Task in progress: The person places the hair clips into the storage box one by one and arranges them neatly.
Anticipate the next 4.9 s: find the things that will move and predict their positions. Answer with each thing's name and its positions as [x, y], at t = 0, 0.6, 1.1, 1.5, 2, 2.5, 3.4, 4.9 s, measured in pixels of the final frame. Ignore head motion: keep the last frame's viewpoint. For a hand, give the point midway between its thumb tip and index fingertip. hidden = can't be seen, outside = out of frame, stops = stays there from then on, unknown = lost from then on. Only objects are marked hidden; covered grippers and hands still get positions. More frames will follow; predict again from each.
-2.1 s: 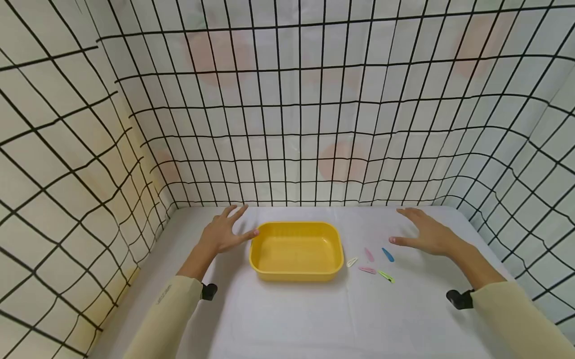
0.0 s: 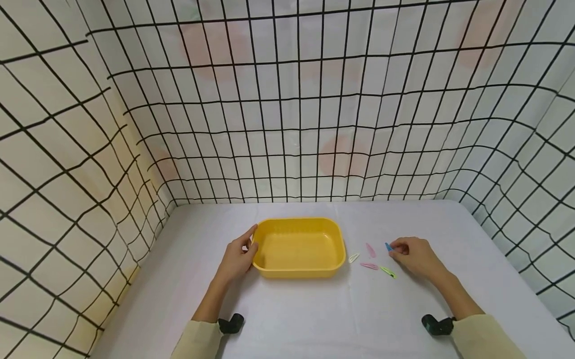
blue hair clip: [389, 247] [387, 242] [375, 232] [349, 227] [316, 230] [298, 232] [273, 246] [267, 252]
right hand: [393, 250] [392, 244] [380, 233] [354, 228] [321, 230] [303, 232] [279, 247] [273, 251]

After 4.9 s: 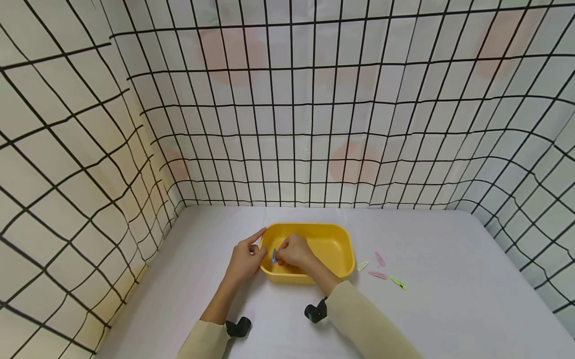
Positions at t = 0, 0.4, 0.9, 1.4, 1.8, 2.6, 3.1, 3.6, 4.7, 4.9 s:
right hand: [281, 255] [291, 247] [309, 238] [336, 239] [363, 242] [389, 253] [386, 254] [383, 256] stops

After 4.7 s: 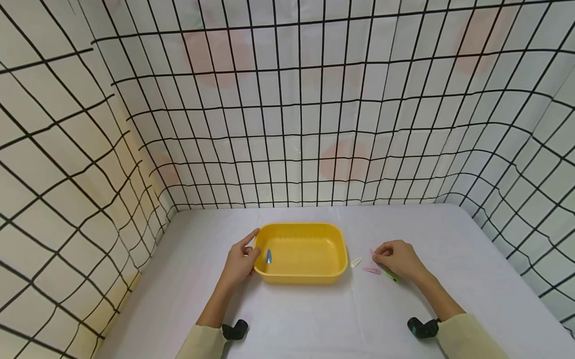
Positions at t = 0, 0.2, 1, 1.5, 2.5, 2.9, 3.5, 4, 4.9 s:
pink hair clip: [374, 254] [373, 253] [370, 247] [361, 239] [317, 239] [303, 241] [289, 249] [280, 253] [278, 257]
right hand: [377, 257] [378, 255] [374, 248] [366, 239] [322, 238] [308, 240] [294, 248] [284, 253] [282, 257]

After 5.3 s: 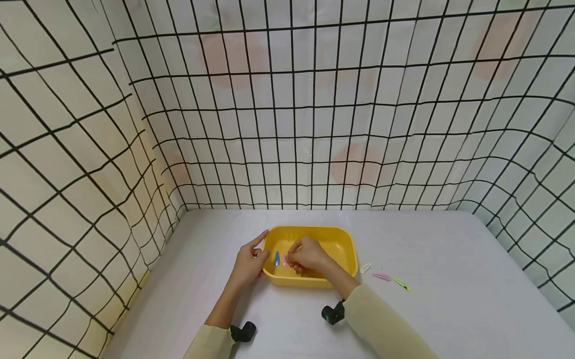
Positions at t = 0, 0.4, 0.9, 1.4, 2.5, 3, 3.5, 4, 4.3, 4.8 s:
right hand: [291, 258] [300, 250] [321, 247] [358, 244] [405, 267] [407, 276] [406, 282] [407, 284] [408, 285] [407, 280]

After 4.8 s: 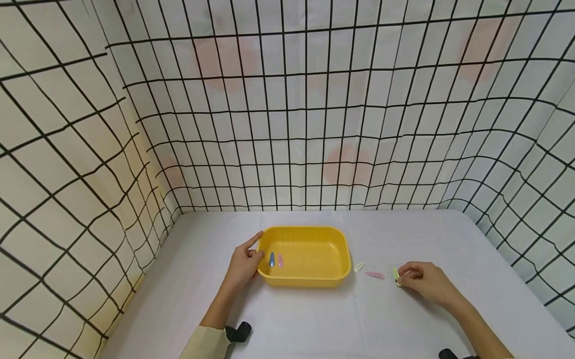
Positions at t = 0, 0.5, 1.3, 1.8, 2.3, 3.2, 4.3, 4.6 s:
lime green hair clip: [397, 277] [391, 268] [368, 251] [339, 243] [319, 244] [296, 249] [290, 259] [289, 260]
right hand: [400, 277] [394, 266] [373, 250] [345, 243] [324, 244] [301, 249] [295, 258] [294, 259]

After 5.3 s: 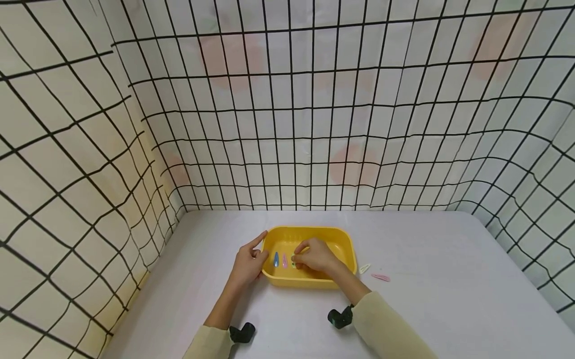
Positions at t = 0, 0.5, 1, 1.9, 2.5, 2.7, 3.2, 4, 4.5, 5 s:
pink hair clip: [381, 277] [381, 277] [381, 277] [381, 277] [381, 277] [380, 278] [382, 275] [384, 269] [380, 260] [364, 248]
right hand: [298, 256] [309, 251] [333, 247] [376, 259] [383, 272] [385, 274] [385, 276] [387, 272] [383, 259] [367, 247]

